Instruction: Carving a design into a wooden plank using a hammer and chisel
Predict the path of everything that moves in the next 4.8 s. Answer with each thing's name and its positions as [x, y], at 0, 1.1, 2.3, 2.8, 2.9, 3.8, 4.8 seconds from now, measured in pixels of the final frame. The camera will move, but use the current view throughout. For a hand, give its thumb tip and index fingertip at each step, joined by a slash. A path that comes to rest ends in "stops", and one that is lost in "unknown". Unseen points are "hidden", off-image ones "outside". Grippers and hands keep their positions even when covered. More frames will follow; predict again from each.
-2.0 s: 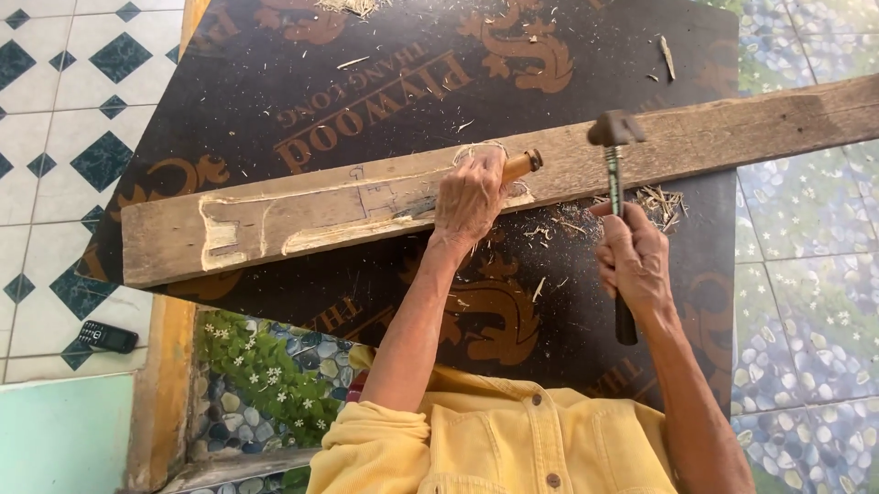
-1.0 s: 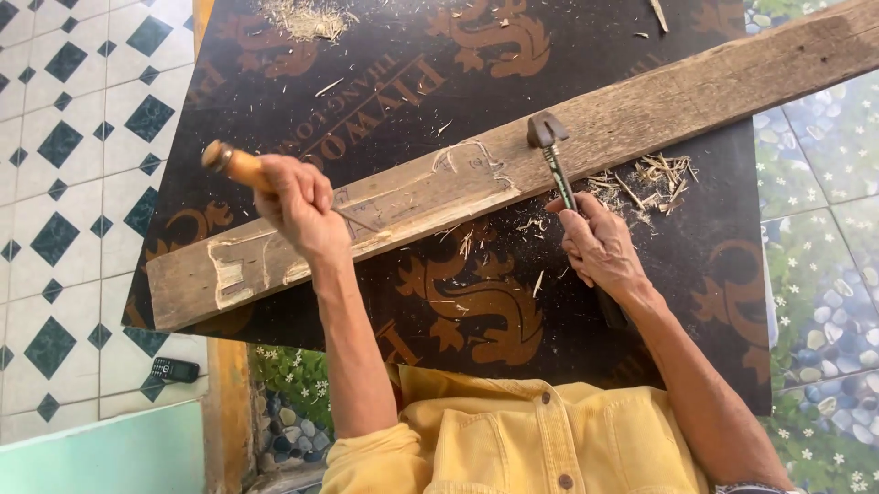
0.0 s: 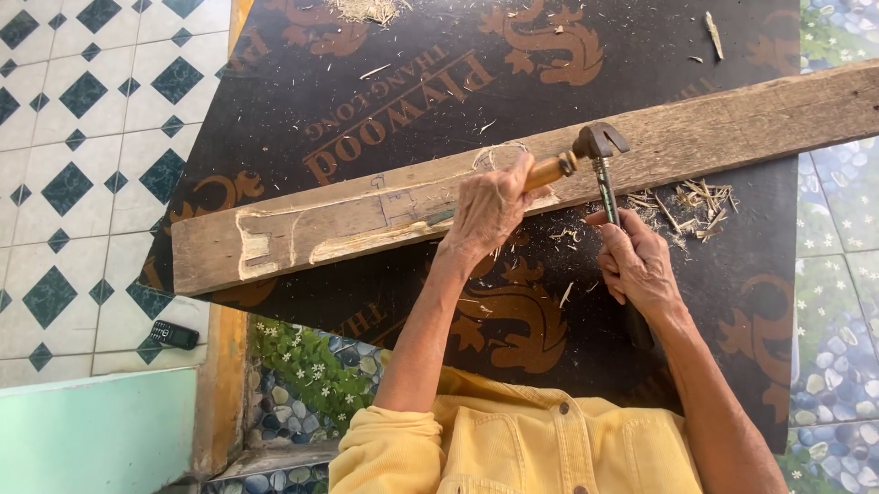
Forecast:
claw hammer with black grip: [613, 220] [639, 221] [618, 224] [609, 230] [610, 231] [604, 230] [602, 230]
chisel with wooden handle: [501, 191] [493, 196] [489, 196] [471, 185] [451, 183] [343, 191] [344, 196]
left hand: [546, 186]/[530, 179] [537, 193]/[515, 185] [528, 196]/[511, 185] [508, 176]/[490, 179] [488, 172]/[471, 172] [347, 167]/[348, 160] [353, 163]/[343, 170]
right hand: [606, 225]/[590, 222] [644, 217]/[615, 216] [614, 234]/[597, 228] [601, 235]/[587, 232] [603, 235]/[590, 230] [599, 238]/[585, 231] [595, 238]/[583, 231]

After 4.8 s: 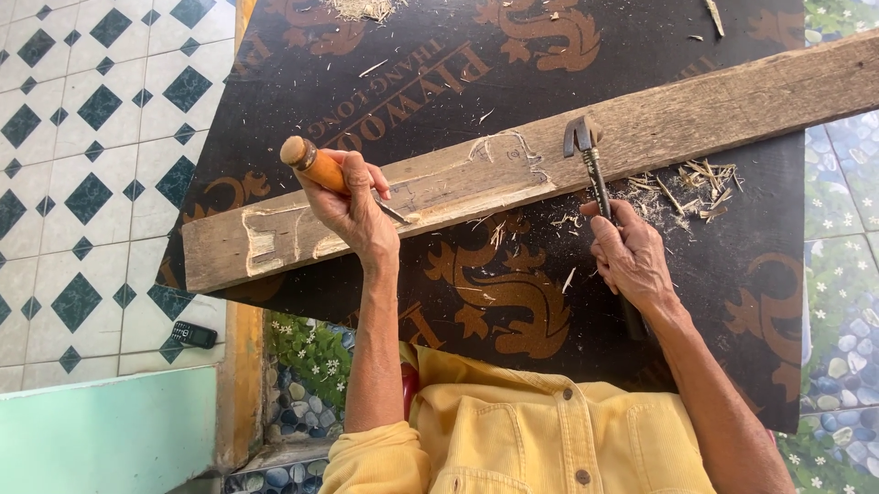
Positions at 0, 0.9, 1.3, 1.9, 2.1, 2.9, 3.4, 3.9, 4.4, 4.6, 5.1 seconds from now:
claw hammer with black grip: [604, 210] [533, 207] [636, 29] [471, 176] [531, 70] [503, 188] [616, 227] [612, 220] [612, 219] [612, 226] [607, 237]
chisel with wooden handle: [346, 184] [380, 190] [393, 188] [397, 181] [392, 181] [390, 185] [393, 206] [388, 261] [442, 300] [417, 312] [322, 235]
left hand: [353, 151]/[344, 158] [396, 168]/[396, 172] [420, 173]/[403, 176] [421, 175]/[412, 177] [417, 170]/[399, 163] [411, 177]/[404, 185] [416, 210]/[412, 209] [416, 258]/[408, 256] [469, 310]/[459, 308] [449, 312]/[439, 307] [340, 230]/[330, 231]
right hand: [597, 217]/[585, 212] [538, 235]/[525, 211] [610, 86]/[592, 29] [505, 201]/[486, 186] [539, 121]/[527, 102] [512, 210]/[508, 205] [612, 243]/[616, 236] [607, 229]/[616, 231] [606, 232]/[617, 228] [605, 237]/[624, 215] [817, 288]/[812, 283]

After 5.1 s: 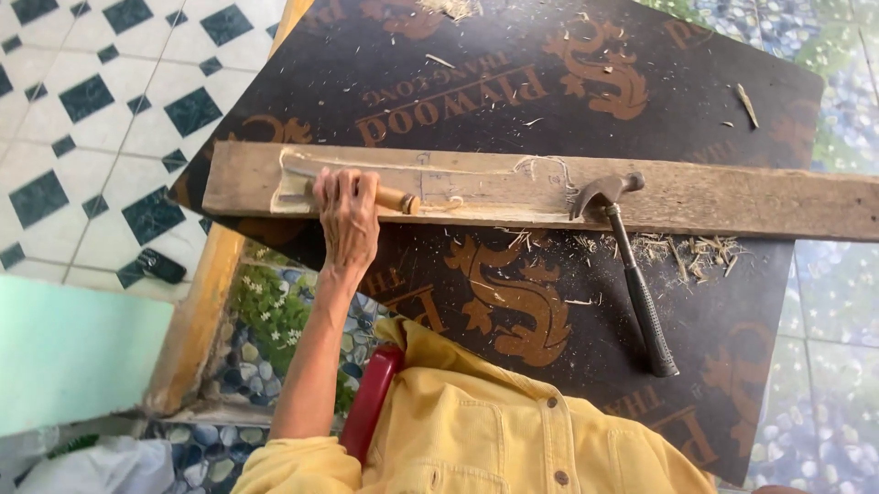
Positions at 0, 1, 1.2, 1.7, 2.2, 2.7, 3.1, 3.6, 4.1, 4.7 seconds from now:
claw hammer with black grip: [630, 266] [630, 266] [630, 266] [620, 267] [622, 268] [621, 268] [622, 267] [621, 265] [670, 277] [681, 272]
chisel with wooden handle: [360, 193] [344, 187] [353, 198] [554, 232] [535, 208] [538, 208] [532, 205] [527, 197] [521, 199] [521, 201]
left hand: [376, 195]/[371, 191] [362, 179]/[357, 173] [373, 189]/[370, 195] [568, 237]/[582, 235] [566, 214]/[576, 189] [572, 217]/[579, 189] [565, 218]/[569, 191] [558, 208]/[558, 186] [555, 209]/[552, 190] [557, 211]/[549, 194]

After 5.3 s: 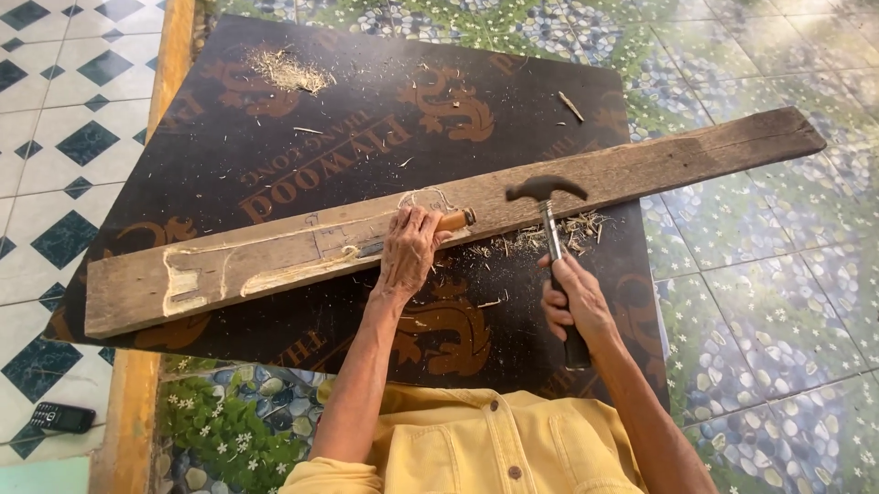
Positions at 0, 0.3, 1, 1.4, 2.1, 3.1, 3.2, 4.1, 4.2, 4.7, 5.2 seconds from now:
claw hammer with black grip: [556, 258] [545, 268] [531, 273] [530, 271] [533, 264] [537, 255] [559, 244] [558, 255] [538, 262] [518, 269] [588, 239]
right hand: [556, 263]/[536, 267] [550, 268]/[530, 272] [536, 274]/[518, 279] [532, 274]/[516, 280] [540, 268]/[524, 271] [539, 259]/[522, 264] [557, 250]/[538, 254] [555, 253]/[536, 254] [539, 259]/[521, 264] [519, 269]/[500, 277] [581, 244]/[564, 245]

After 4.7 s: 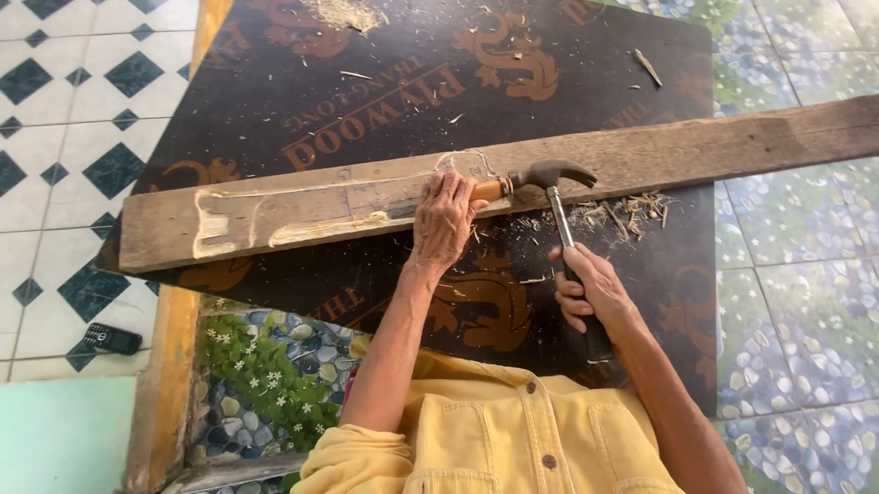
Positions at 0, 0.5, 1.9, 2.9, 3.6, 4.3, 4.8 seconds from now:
claw hammer with black grip: [569, 250] [654, 225] [562, 247] [559, 247] [560, 247] [563, 248] [573, 249]
left hand: [489, 203]/[473, 189] [485, 204]/[469, 192] [482, 202]/[465, 191] [484, 205]/[466, 190] [484, 201]/[468, 180] [476, 201]/[459, 172] [492, 201]/[481, 184]
right hand: [569, 249]/[547, 255] [645, 229]/[624, 228] [570, 247]/[551, 254] [558, 249]/[538, 252] [561, 249]/[540, 250] [562, 249]/[542, 251] [572, 247]/[553, 249]

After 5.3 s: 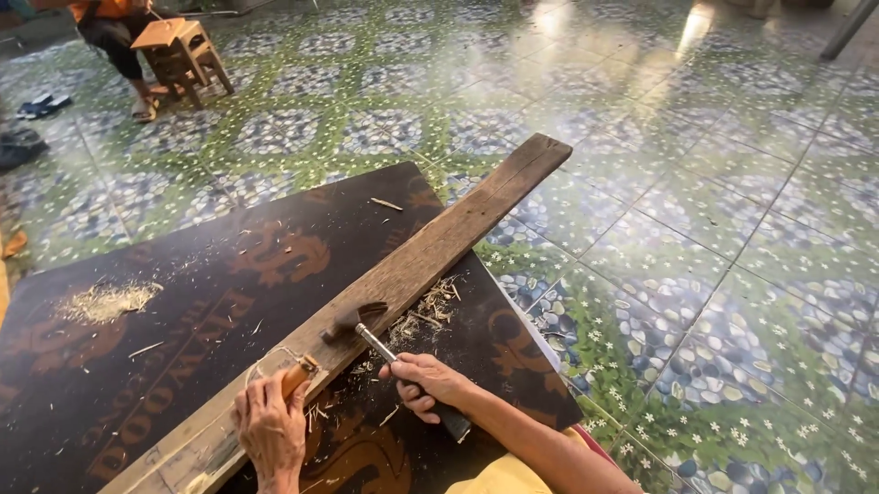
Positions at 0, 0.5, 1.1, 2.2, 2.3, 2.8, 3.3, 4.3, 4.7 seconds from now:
claw hammer with black grip: [394, 362] [393, 362] [393, 363] [392, 352] [379, 387] [382, 379] [387, 361] [372, 384] [377, 375]
chisel with wooden handle: [268, 402] [269, 398] [266, 398] [259, 410] stops
right hand: [391, 366]/[383, 377] [391, 365]/[382, 376] [392, 362]/[382, 371] [387, 363]/[379, 374] [377, 380]/[371, 394] [383, 381]/[378, 391] [386, 368]/[379, 377] [372, 386]/[368, 399] [372, 377]/[369, 387]

